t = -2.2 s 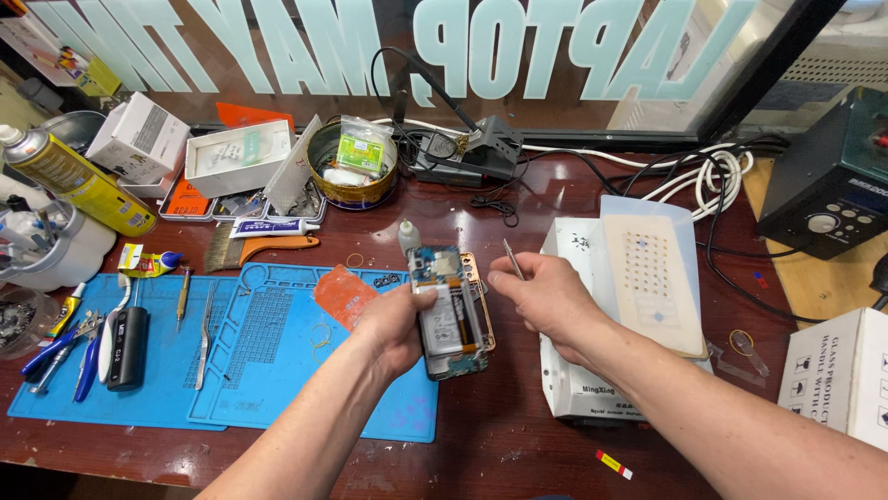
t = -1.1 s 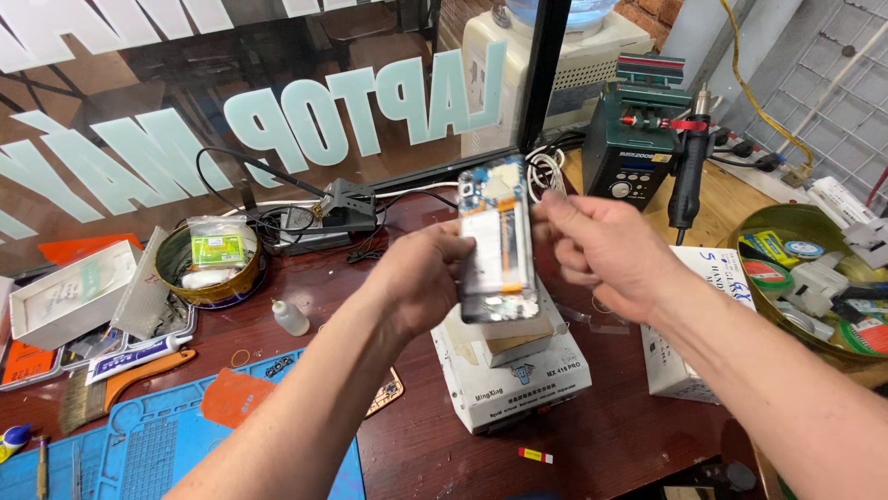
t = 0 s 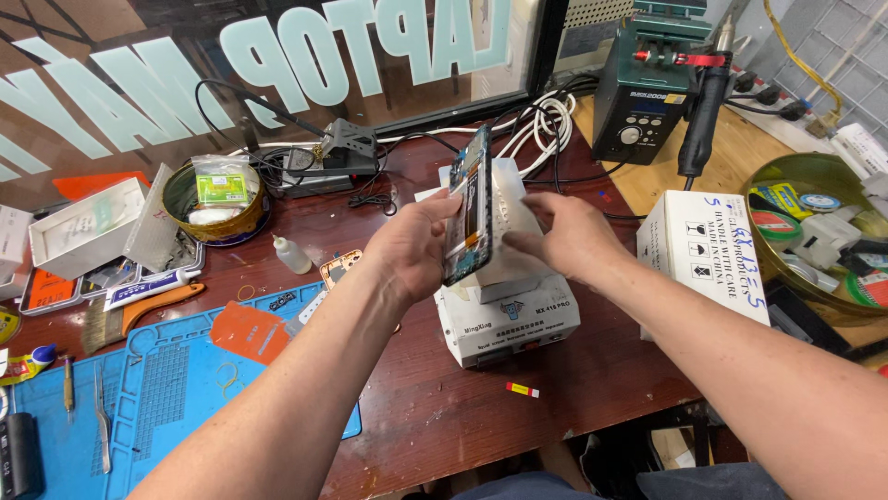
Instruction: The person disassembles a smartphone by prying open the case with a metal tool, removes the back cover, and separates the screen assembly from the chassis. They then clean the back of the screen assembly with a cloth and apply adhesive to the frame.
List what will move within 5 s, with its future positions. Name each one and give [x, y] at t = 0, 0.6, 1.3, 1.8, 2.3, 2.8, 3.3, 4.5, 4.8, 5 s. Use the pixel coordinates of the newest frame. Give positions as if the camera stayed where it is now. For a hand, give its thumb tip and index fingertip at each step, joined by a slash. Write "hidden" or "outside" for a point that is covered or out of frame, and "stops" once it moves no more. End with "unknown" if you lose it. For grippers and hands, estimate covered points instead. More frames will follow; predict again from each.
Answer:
smartphone chassis with battery and boards: [469, 206] [479, 172] [470, 219] [481, 225] [482, 226] [484, 225] [478, 226] [478, 214] stops
flat metal pry tool: hidden [580, 219] [550, 261] [543, 298] stops
left hand: [458, 193]/[473, 194] [457, 174]/[468, 162] [451, 208]/[458, 206] [467, 221]/[449, 204] [473, 231]/[434, 205] [472, 227]/[428, 205] [457, 256]/[450, 256] [461, 262]/[454, 259] [466, 261]/[454, 255] [470, 261]/[458, 257]
right hand: [512, 236]/[527, 201] [572, 198]/[570, 204] [550, 258]/[552, 259] [541, 200]/[540, 192] [486, 189]/[477, 158] [480, 201]/[464, 168] [509, 255]/[509, 248] [487, 278]/[485, 268] [488, 227]/[487, 224] [478, 259]/[474, 245]

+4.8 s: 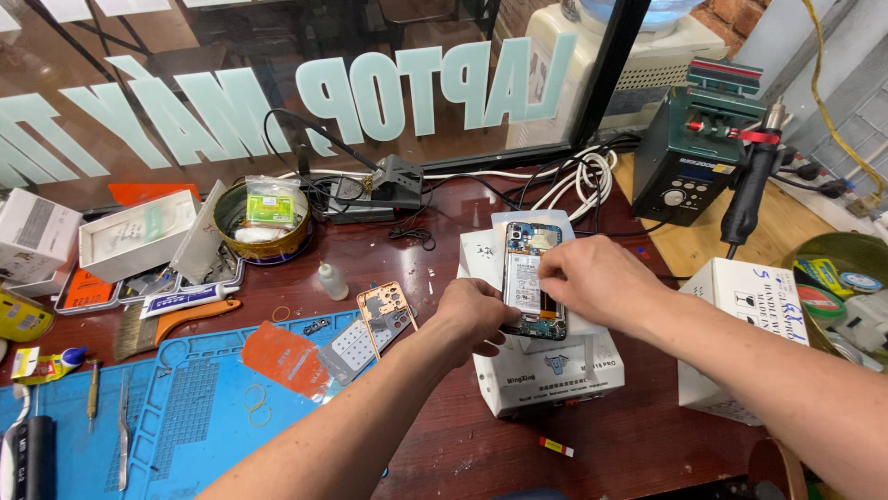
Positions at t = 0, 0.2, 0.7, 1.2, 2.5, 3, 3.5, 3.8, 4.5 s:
smartphone chassis with battery and boards: [533, 279] [531, 274] [531, 270] [534, 280] [542, 281] [550, 276] [551, 233] [549, 227] [550, 224]
left hand: [516, 316]/[502, 307] [520, 316]/[505, 309] [525, 327]/[510, 309] [522, 319]/[502, 301] [560, 289]/[510, 247] [578, 290]/[519, 244] [546, 227]/[573, 220] [523, 193]/[588, 212] [528, 180]/[587, 206]
right hand: [547, 287]/[545, 282] [536, 319]/[532, 303] [538, 321]/[545, 320] [570, 261]/[564, 259] [554, 259]/[544, 230] [595, 261]/[585, 249] [584, 177]/[579, 142] [582, 171]/[599, 129] [615, 151]/[631, 93]

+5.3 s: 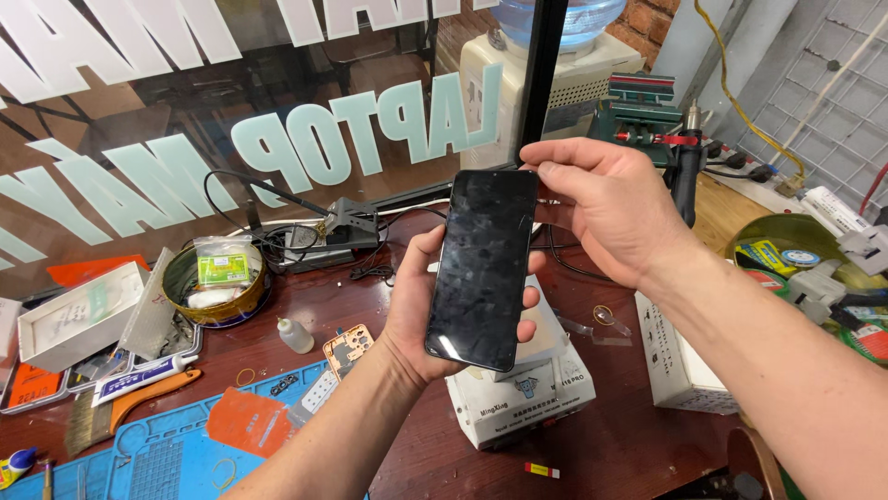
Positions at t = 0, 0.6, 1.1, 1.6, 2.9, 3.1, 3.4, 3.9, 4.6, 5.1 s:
smartphone chassis with battery and boards: [481, 269] [483, 269] [458, 244] [453, 256] [515, 255] [525, 273] [525, 256] [490, 248] [468, 240] [484, 229]
phone screen panel with orange flex cable: [481, 269] [483, 269] [458, 244] [453, 256] hidden hidden hidden hidden hidden hidden
left hand: [445, 223]/[525, 229] [443, 222]/[524, 228] [422, 220]/[474, 210] [415, 225]/[461, 233] [536, 297]/[495, 225] [494, 243]/[492, 227] [481, 234]/[529, 251] [453, 213]/[522, 234] [441, 210]/[485, 227] [493, 221]/[494, 224]
right hand: [547, 163]/[529, 149] [546, 172]/[526, 160] [521, 221]/[513, 204] [478, 307]/[473, 274] [552, 240]/[517, 235] [572, 223]/[539, 228] [567, 206]/[539, 211] [539, 210]/[547, 194] [498, 262]/[483, 245] [517, 254]/[497, 239]

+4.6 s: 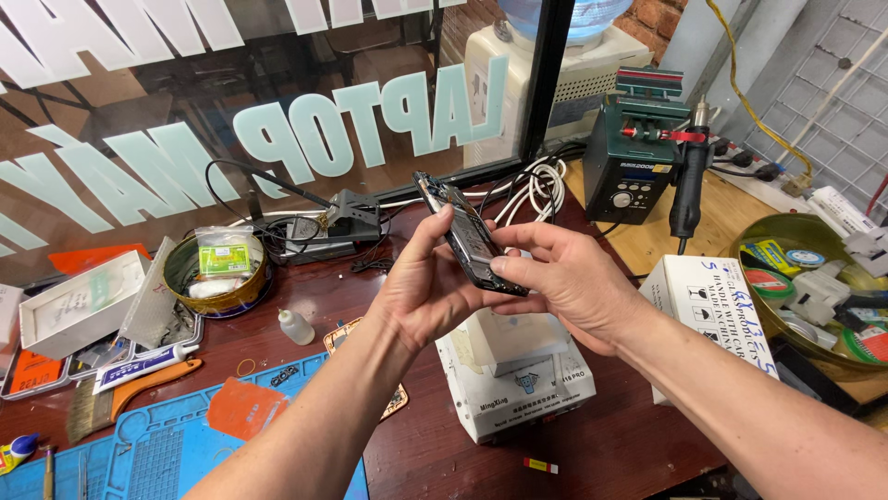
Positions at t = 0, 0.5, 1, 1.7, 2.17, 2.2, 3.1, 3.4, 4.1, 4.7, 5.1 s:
smartphone chassis with battery and boards: [472, 236] [487, 224] [500, 235] [495, 248] [501, 232] [500, 233] [540, 210] [560, 208] [605, 204] [592, 249] [591, 249]
phone screen panel with orange flex cable: hidden hidden hidden [486, 247] [472, 224] [473, 225] [456, 245] [440, 260] [413, 240] [460, 227] [472, 233]
left hand: [445, 205]/[488, 223] [497, 217]/[497, 220] [486, 198]/[474, 180] [443, 186]/[446, 168] [471, 215]/[459, 203] [475, 217]/[465, 204] [499, 266]/[497, 248] [483, 273]/[499, 258] [452, 268]/[451, 246] [475, 257]/[488, 241] [488, 261]/[500, 245]
right hand: [502, 259]/[487, 241] [521, 251]/[500, 236] [508, 262]/[497, 226] [501, 270]/[491, 239] [505, 257]/[493, 232] [505, 255]/[493, 232] [528, 241]/[559, 187] [543, 238]/[552, 190] [587, 228]/[593, 197] [634, 202]/[565, 212] [628, 204]/[564, 212]

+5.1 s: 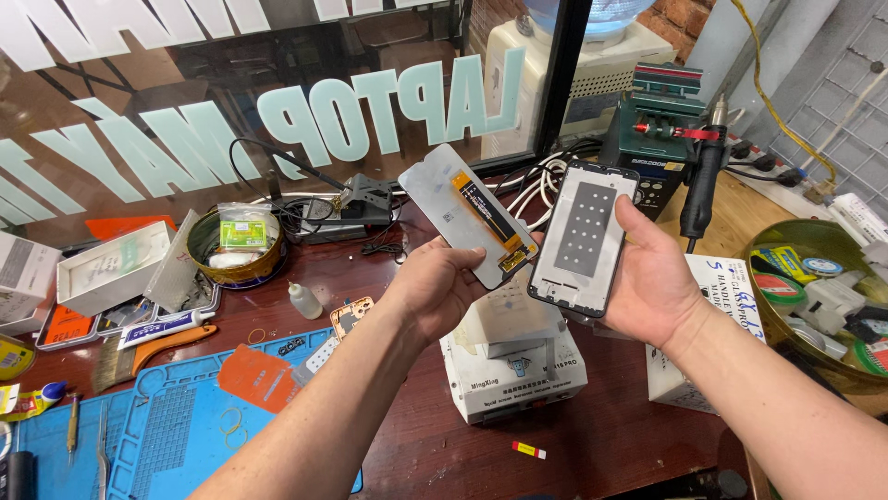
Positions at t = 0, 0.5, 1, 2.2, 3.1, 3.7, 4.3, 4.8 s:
smartphone chassis with battery and boards: [584, 237] [542, 226] [412, 247] [481, 252] [447, 255] [368, 266] [223, 294] [138, 338]
phone screen panel with orange flex cable: [468, 215] [379, 250] [204, 410] [184, 415] stops
left hand: [482, 244]/[496, 230] [401, 274]/[401, 264] [202, 419]/[203, 426] [449, 264]/[465, 259] [431, 245]/[440, 250] [355, 261]/[367, 254] [194, 278]/[213, 274] [97, 316]/[126, 313]
right hand: [622, 194]/[560, 201] [543, 225]/[527, 219] [426, 248]/[414, 246] [499, 247]/[484, 243] [530, 206]/[519, 215] [383, 267]/[380, 270] [235, 274]/[237, 287] [143, 318]/[150, 330]

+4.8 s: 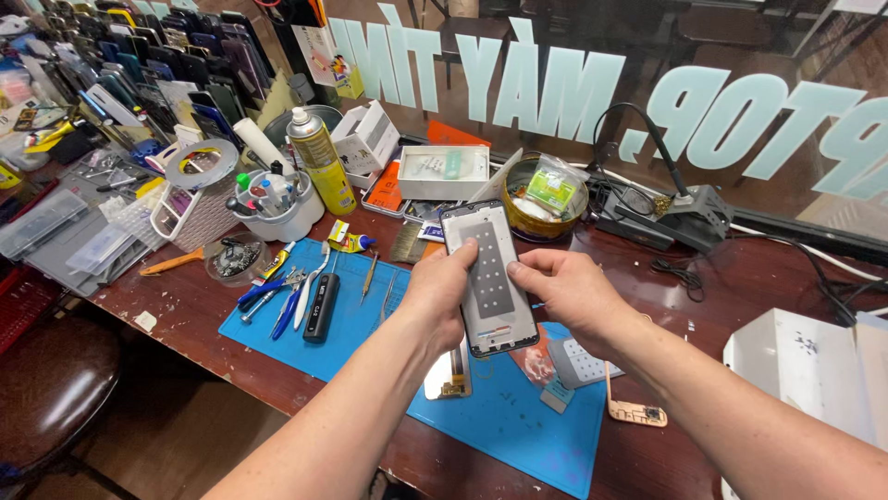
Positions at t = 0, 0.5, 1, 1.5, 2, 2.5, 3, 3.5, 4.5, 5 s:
smartphone chassis with battery and boards: [488, 278] [379, 231] [244, 202] [245, 198] [226, 182] [217, 186] [221, 187] [213, 189] [221, 197] [222, 188]
white and purple toothbrush: [309, 283] [309, 283] [323, 271] [317, 213] [258, 99] [276, 108] [263, 104] [232, 121] [251, 124] [284, 92]
left hand: [470, 242]/[482, 248] [363, 199]/[381, 205] [235, 171]/[252, 179] [239, 158]/[252, 168] [214, 132]/[231, 146] [217, 134]/[233, 152] [224, 132]/[235, 158] [224, 133]/[231, 160] [231, 142]/[234, 173] [227, 136]/[233, 163]
right hand: [511, 268]/[500, 276] [410, 257]/[404, 258] [330, 259]/[340, 258] [314, 219]/[321, 229] [274, 111]/[286, 95] [294, 124]/[298, 100] [279, 116]/[280, 90] [253, 133]/[245, 112] [269, 144]/[266, 123] [301, 106]/[314, 96]

